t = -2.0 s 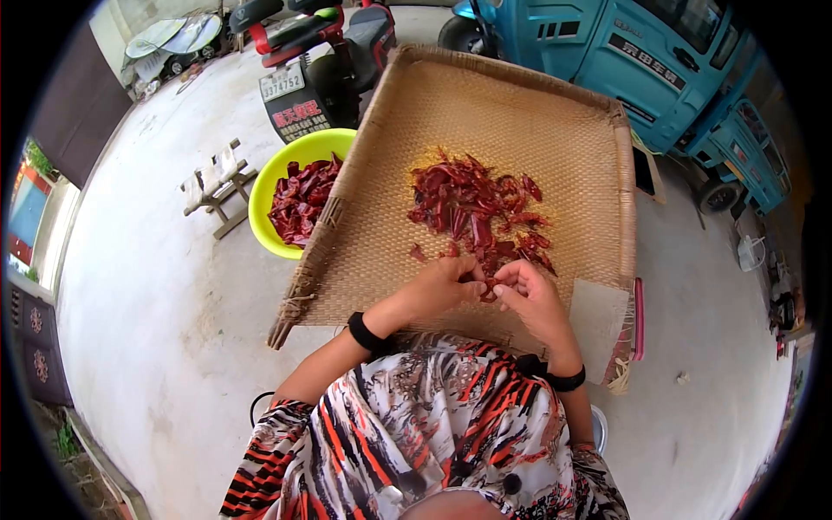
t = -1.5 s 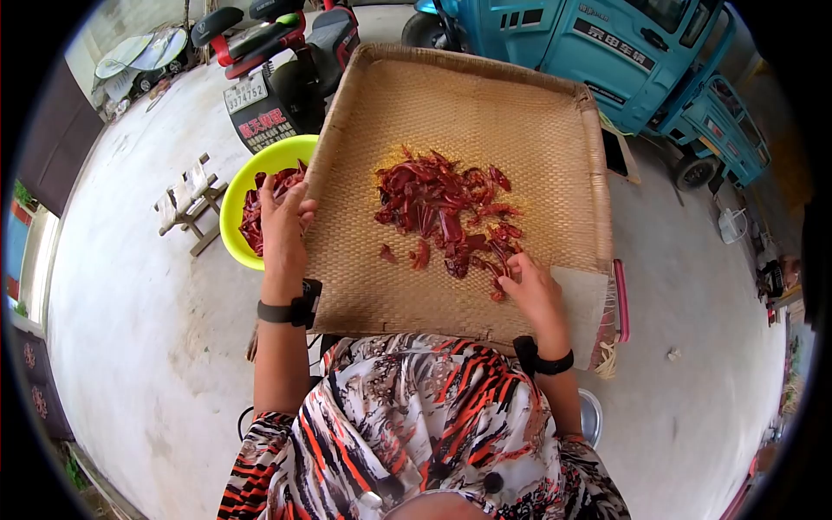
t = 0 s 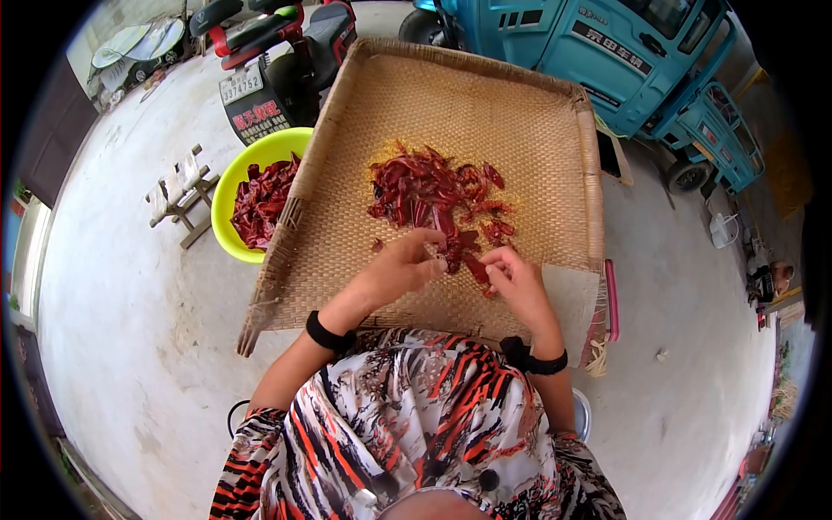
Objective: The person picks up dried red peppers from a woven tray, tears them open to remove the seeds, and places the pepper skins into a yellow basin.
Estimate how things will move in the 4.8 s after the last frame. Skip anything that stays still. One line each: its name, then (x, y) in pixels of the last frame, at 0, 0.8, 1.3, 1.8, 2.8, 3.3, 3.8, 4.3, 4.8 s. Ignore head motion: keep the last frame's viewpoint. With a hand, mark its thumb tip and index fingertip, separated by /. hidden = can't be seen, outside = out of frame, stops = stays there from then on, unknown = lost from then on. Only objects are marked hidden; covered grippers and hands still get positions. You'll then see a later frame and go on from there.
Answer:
pile of dried red peppers: (429, 198) (429, 198) (429, 198) (429, 198) (429, 198) (429, 198) (410, 200) (425, 223) (448, 238)
small dried red pepper piece: (489, 292) (489, 292) (463, 277) hidden hidden hidden hidden hidden hidden
dried red pepper: hidden hidden hidden hidden (489, 176) (426, 215) hidden hidden hidden
left hand: (440, 262)/(443, 250) (339, 198)/(337, 186) (439, 268)/(435, 268) (318, 191)/(310, 178) (320, 182)/(299, 168) (419, 231)/(416, 222) (271, 173)/(259, 173) (342, 202)/(339, 192) (383, 187)/(389, 163)
right hand: (489, 269)/(486, 262) (486, 269)/(491, 264) (464, 265)/(468, 262) (473, 284)/(477, 276) (496, 183)/(499, 172) (441, 219)/(438, 218) (413, 181)/(420, 155) (400, 229)/(396, 202) (426, 250)/(423, 221)

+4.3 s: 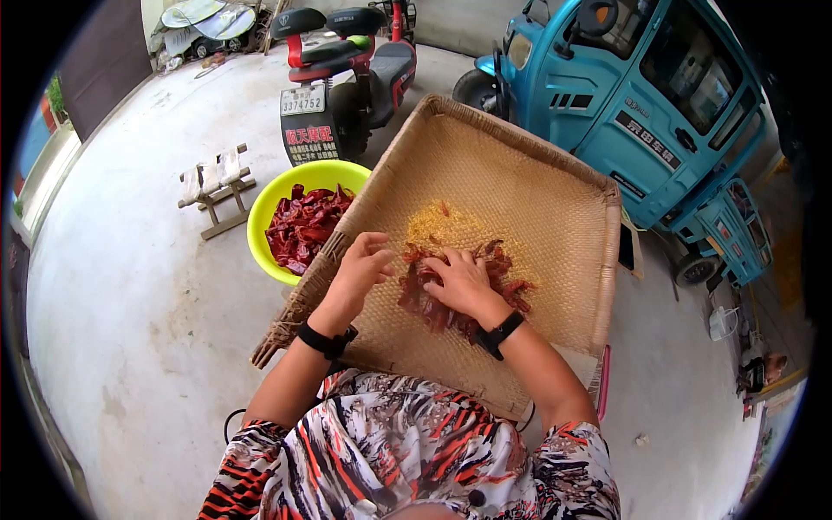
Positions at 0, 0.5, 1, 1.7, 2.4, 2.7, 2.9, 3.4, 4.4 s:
pile of dried red peppers: (455, 286) (474, 304) stops
left hand: (390, 251)/(388, 241) (423, 243)/(433, 223) (439, 238)/(446, 214) (427, 293)/(427, 283) (366, 226)/(355, 206) (432, 301)/(430, 284) (438, 308)/(435, 297) (352, 220)/(350, 216) (349, 212)/(331, 193)
right hand: (431, 287)/(432, 261) (452, 311)/(455, 284) (485, 279)/(491, 257) (464, 297)/(478, 280) (457, 306)/(456, 294) (455, 307)/(456, 296) (450, 308)/(450, 297) (445, 324)/(452, 310) (466, 334)/(460, 319)

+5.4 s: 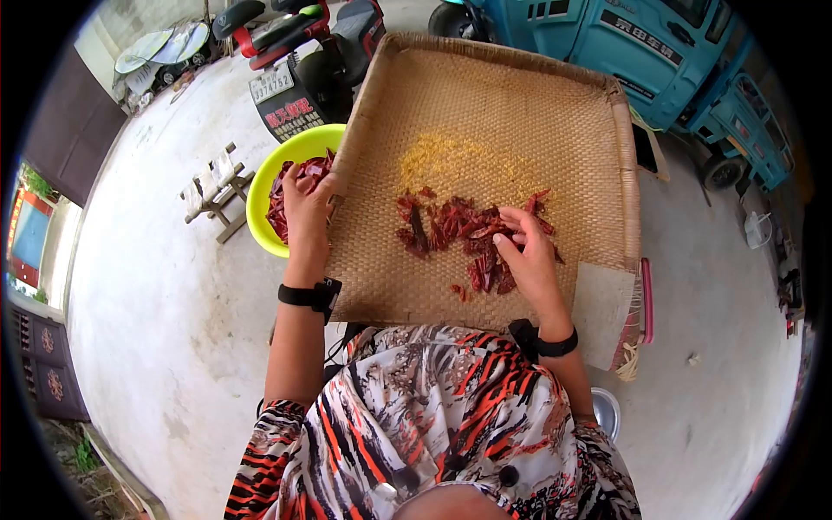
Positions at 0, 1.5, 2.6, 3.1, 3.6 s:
long dark dried pepper: (417, 227) (417, 227) (389, 196) (350, 161) (380, 197)
left hand: (339, 176)/(324, 164) (340, 157)/(333, 139) (389, 210)/(387, 196) (422, 241)/(435, 229) (429, 236)/(427, 235)
right hand: (496, 237)/(502, 211) (478, 252)/(475, 236) (482, 239)/(485, 217) (488, 243)/(488, 220) (479, 252)/(476, 236)

